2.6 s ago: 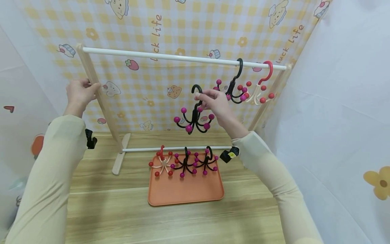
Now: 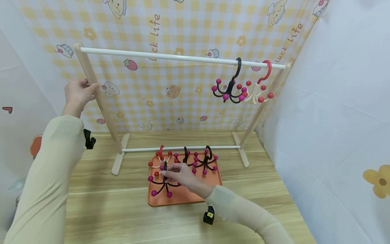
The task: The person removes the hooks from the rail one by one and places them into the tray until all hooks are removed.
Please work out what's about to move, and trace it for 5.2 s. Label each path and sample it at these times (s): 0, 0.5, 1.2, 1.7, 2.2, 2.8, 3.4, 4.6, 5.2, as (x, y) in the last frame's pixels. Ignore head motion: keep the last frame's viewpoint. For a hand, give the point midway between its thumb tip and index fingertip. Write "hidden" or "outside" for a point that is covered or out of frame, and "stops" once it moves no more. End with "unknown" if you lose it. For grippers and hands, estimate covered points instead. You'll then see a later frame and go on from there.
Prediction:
right hand: (160, 174) (157, 179) (164, 174) (177, 148) (189, 125) (207, 96) (228, 77) (233, 67) (235, 62)

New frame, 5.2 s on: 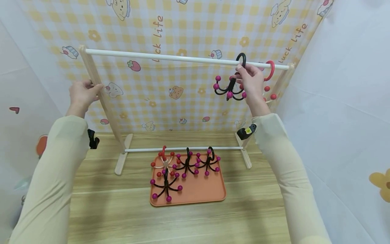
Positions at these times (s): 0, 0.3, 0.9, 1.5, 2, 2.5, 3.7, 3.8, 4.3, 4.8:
black hook with magenta balls: (231, 85) (231, 83) (224, 101) (214, 121) (208, 137) (200, 153) (189, 176) (189, 176) (190, 179) (194, 181)
right hand: (237, 63) (238, 60) (229, 79) (216, 103) (208, 119) (201, 139) (189, 167) (188, 169) (190, 172) (194, 174)

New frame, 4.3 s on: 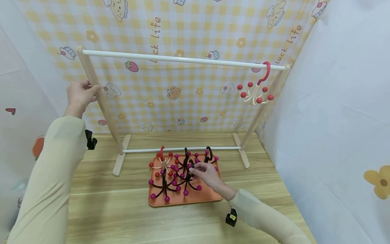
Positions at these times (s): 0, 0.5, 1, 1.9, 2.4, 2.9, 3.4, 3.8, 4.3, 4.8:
right hand: (189, 171) (192, 174) (189, 178) (198, 161) (218, 124) (243, 91) (272, 73) (264, 70) (264, 70) (266, 63)

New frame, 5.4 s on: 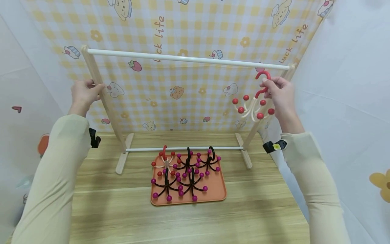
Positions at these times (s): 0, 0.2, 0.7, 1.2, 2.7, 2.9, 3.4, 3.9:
cream and red hook with red balls: (254, 103) (251, 111) (242, 123) (237, 137) (220, 175) (218, 176) (215, 177) hidden
right hand: (263, 79) (259, 86) (250, 103) (243, 120) (223, 163) (221, 165) (217, 169) unknown

